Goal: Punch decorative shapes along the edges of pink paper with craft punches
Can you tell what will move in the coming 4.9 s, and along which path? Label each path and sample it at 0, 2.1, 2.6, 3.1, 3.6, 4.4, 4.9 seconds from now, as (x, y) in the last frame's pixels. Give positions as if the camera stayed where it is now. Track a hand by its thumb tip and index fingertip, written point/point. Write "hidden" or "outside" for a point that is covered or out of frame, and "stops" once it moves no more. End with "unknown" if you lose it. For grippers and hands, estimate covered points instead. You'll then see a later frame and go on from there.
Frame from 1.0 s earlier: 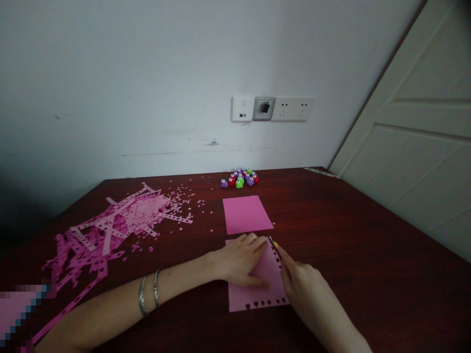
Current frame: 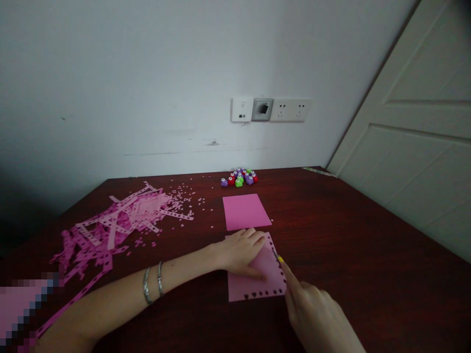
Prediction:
yellow utility knife: (281, 261) (312, 275) (283, 254) (278, 252) (276, 251) (282, 253) (278, 239)
small light pink paper sheet: (257, 267) (251, 276) (259, 278) stops
left hand: (268, 280)/(268, 243) (259, 285)/(269, 275) (269, 273)/(266, 248) (270, 273)/(268, 246) (271, 274)/(268, 244) (272, 274)/(267, 245) (283, 235)/(285, 238)
right hand: (300, 292)/(280, 264) (329, 304)/(309, 273) (297, 272)/(279, 251) (290, 273)/(273, 249) (291, 275)/(274, 252) (294, 279)/(279, 254) (278, 256)/(279, 229)

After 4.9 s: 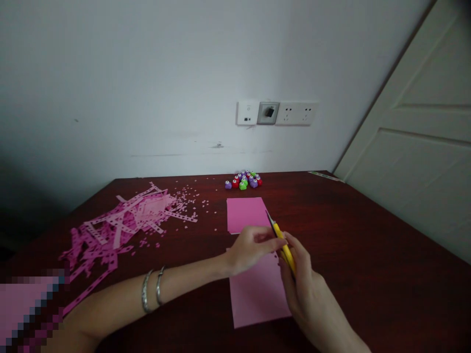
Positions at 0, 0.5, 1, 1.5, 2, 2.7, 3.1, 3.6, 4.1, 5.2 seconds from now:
yellow utility knife: (283, 245) (180, 200) (159, 220) (164, 215) stops
small light pink paper sheet: (259, 284) (259, 284) (259, 284) (265, 282) (258, 223) (258, 219) (258, 218) (262, 224) (261, 207) (263, 217)
left hand: (288, 241)/(290, 245) (187, 196)/(183, 202) (188, 201)/(188, 199) (250, 255)/(246, 246) (243, 212)/(237, 214) (264, 194)/(263, 197) (263, 194)/(259, 199) (264, 193)/(257, 200) (264, 190)/(257, 197) (265, 192)/(254, 203)
right hand: (282, 263)/(284, 234) (282, 261)/(272, 249) (280, 258)/(272, 243) (282, 258)/(272, 247) (288, 232)/(282, 234) (261, 197)/(260, 205) (262, 200)/(259, 207) (261, 203)/(259, 207) (259, 197)/(258, 205) (263, 200)/(258, 210)

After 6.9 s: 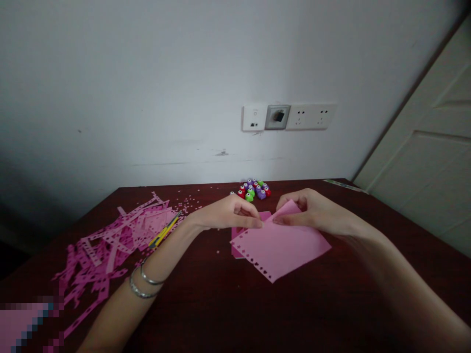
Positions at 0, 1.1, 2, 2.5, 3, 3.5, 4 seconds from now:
small light pink paper sheet: (281, 243) (289, 235) (269, 252) (273, 259) (268, 264) (286, 262) (288, 267)
long punched pink paper strip: hidden (237, 197) hidden hidden (306, 195) (301, 197) (293, 197)
left hand: (265, 228)/(261, 230) (244, 194)/(239, 207) (267, 222)/(255, 234) (272, 228)/(262, 233) (269, 222)/(261, 230) (275, 226)/(266, 233) (270, 220)/(261, 230)
right hand: (276, 221)/(278, 223) (284, 218)/(282, 216) (277, 241)/(271, 239) (272, 238)/(265, 238) stops

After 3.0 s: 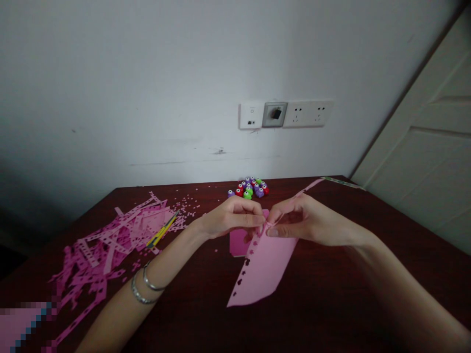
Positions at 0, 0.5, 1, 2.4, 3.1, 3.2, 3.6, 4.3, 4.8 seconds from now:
small light pink paper sheet: (265, 263) (282, 261) (284, 266) (282, 245) (279, 252) (279, 253) (281, 246) stops
long punched pink paper strip: (302, 193) (298, 195) (290, 195) hidden hidden hidden (249, 207) (193, 205) (193, 205)
left hand: (266, 221)/(258, 229) (272, 225)/(263, 232) (266, 218)/(258, 229) (267, 222)/(258, 230) (266, 216)/(252, 225) (266, 216)/(252, 225) (256, 203)/(250, 217) (195, 200)/(185, 204) (264, 221)/(249, 234)
right hand: (270, 235)/(264, 236) (268, 238)/(261, 240) (268, 235)/(261, 236) (271, 223)/(270, 224) (273, 229)/(269, 228) (273, 229)/(269, 228) (275, 223)/(272, 222) (276, 224)/(272, 222) (276, 228)/(271, 222)

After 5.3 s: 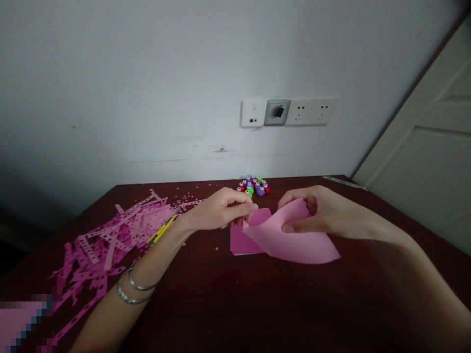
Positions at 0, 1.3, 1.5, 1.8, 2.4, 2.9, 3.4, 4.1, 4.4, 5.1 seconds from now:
small light pink paper sheet: (292, 235) (291, 249) (293, 252) (297, 250) (266, 222) (252, 234) (251, 234) (253, 229) (257, 209) (267, 213)
dark pink paper sheet: (245, 240) (245, 240) (245, 240) (245, 240) (245, 240) (245, 240) (276, 236) (279, 222) (294, 215) (297, 215)
short punched pink paper strip: (248, 218) (252, 206) (250, 203) (230, 195) hidden hidden hidden hidden hidden hidden
left hand: (262, 210)/(250, 225) (249, 219)/(237, 225) (247, 216)/(236, 223) (224, 203)/(215, 210) (196, 199)/(188, 203) (242, 219)/(239, 205) (249, 225)/(241, 213) (245, 214)/(245, 208) (246, 192)/(246, 184) (236, 220)/(238, 211)
right hand: (284, 230)/(279, 219) (286, 223)/(282, 218) (287, 225)/(284, 220) (290, 221)/(286, 218) (267, 205)/(266, 206) (263, 228)/(259, 204) (263, 232)/(261, 204) (264, 221)/(264, 203) (269, 210)/(269, 207) (276, 214)/(276, 209)

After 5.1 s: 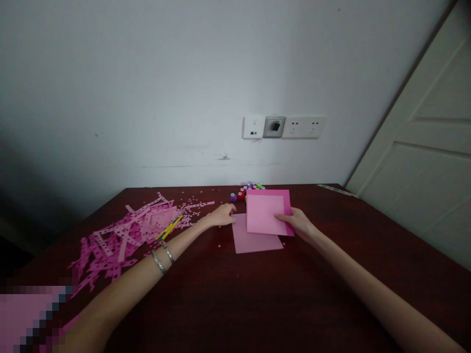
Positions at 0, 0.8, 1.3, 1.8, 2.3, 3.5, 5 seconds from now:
small light pink paper sheet: (266, 215) (268, 222) (261, 209) (257, 217) (258, 219) (256, 219) (255, 233)
dark pink paper sheet: (286, 206) (289, 211) (282, 201) (278, 204) (277, 208) (277, 213) (272, 228)
large light pink paper sheet: (255, 239) (242, 230) (238, 207) (235, 207) (235, 211) hidden hidden
left hand: (237, 220)/(239, 213) (239, 215)/(242, 210) (241, 199)/(244, 195) (243, 214)/(245, 206) (245, 224)/(243, 209) (244, 223)/(245, 215) (242, 232)/(237, 224)
right hand: (274, 215)/(274, 211) (277, 221)/(275, 218) (270, 210)/(270, 205) (267, 221)/(270, 211) (266, 225)/(271, 215) (268, 223)/(269, 217) (268, 225)/(268, 222)

